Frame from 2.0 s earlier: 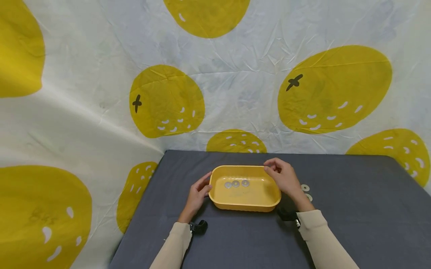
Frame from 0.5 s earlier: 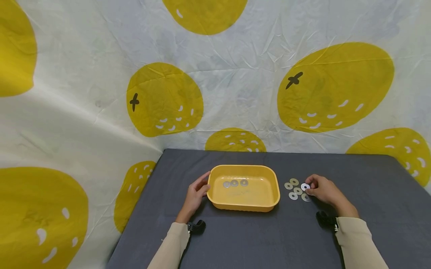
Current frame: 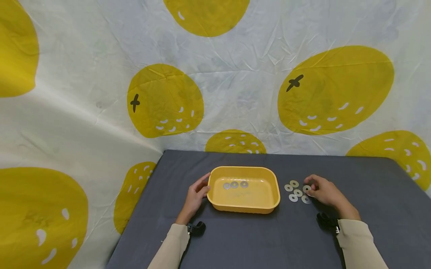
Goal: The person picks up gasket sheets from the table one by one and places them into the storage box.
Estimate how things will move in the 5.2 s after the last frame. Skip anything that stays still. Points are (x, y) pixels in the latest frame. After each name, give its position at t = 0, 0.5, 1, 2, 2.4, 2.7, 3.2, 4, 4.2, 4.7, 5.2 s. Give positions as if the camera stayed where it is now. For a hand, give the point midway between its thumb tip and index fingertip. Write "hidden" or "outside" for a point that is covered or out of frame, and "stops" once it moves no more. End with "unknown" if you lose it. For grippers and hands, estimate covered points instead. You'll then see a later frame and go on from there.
silver ring gasket: (306, 188) (307, 186) (306, 182) (296, 177) (284, 178) (274, 178) (262, 176) (256, 176) stops
right hand: (311, 189) (311, 188) (310, 185) (300, 180) (288, 180) (277, 180) (266, 177) (259, 178) (258, 180) stops

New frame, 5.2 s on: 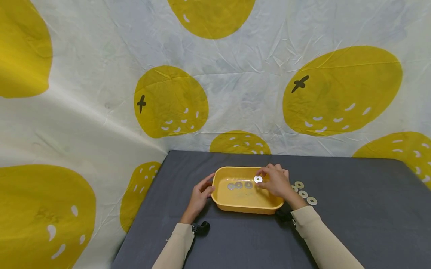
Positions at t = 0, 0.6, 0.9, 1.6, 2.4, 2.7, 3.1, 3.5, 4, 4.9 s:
silver ring gasket: (299, 185) (299, 185) (299, 185) (299, 185) (299, 184) (299, 184) (301, 183) (303, 183) (303, 181) (303, 174)
right hand: (261, 182) (263, 178) (273, 174) (302, 176) (304, 185) (305, 185) (307, 185) (306, 184) (307, 183) (306, 177)

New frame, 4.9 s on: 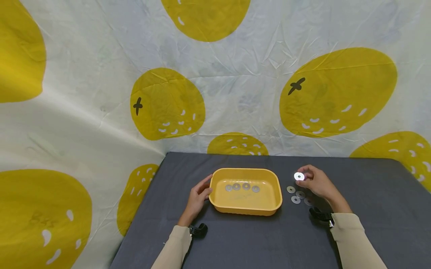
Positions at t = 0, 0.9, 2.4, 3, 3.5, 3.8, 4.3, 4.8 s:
silver ring gasket: (299, 176) (291, 175) (265, 180) (252, 180) (235, 185) (228, 188) (223, 191) (221, 191)
right hand: (302, 179) (294, 176) (268, 182) (254, 182) (238, 187) (231, 191) (225, 194) (223, 195)

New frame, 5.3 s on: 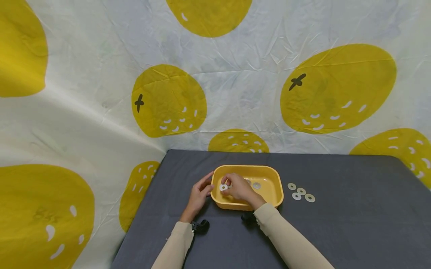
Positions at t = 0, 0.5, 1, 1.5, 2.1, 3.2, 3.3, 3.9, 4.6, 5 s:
silver ring gasket: (292, 186) (292, 186) (292, 186) (292, 186) (291, 186) (292, 183) (292, 182) (292, 178) stops
right hand: (225, 190) (228, 181) (268, 167) (295, 179) (297, 188) (294, 182) (294, 182) (296, 179) stops

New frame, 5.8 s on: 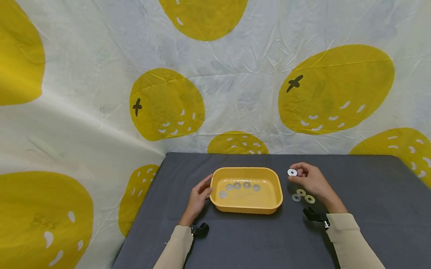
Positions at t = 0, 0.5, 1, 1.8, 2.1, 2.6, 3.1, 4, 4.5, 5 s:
silver ring gasket: (292, 173) (291, 171) (286, 173) (275, 176) (267, 177) (256, 177) (245, 179) (233, 186) (232, 187) (231, 189)
right hand: (295, 175) (293, 174) (289, 174) (278, 177) (270, 179) (259, 179) (248, 182) (236, 189) (234, 190) (234, 192)

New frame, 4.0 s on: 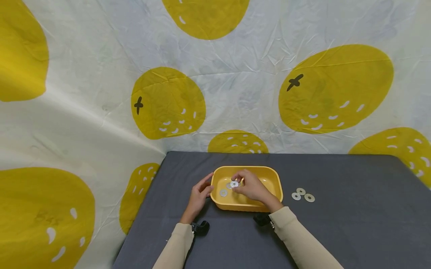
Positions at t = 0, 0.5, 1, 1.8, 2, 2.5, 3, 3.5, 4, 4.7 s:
silver ring gasket: (234, 184) (232, 185) (232, 187) (233, 190) stops
right hand: (237, 187) (235, 189) (235, 191) (236, 191) (236, 189) (257, 168) (296, 177) (305, 190) stops

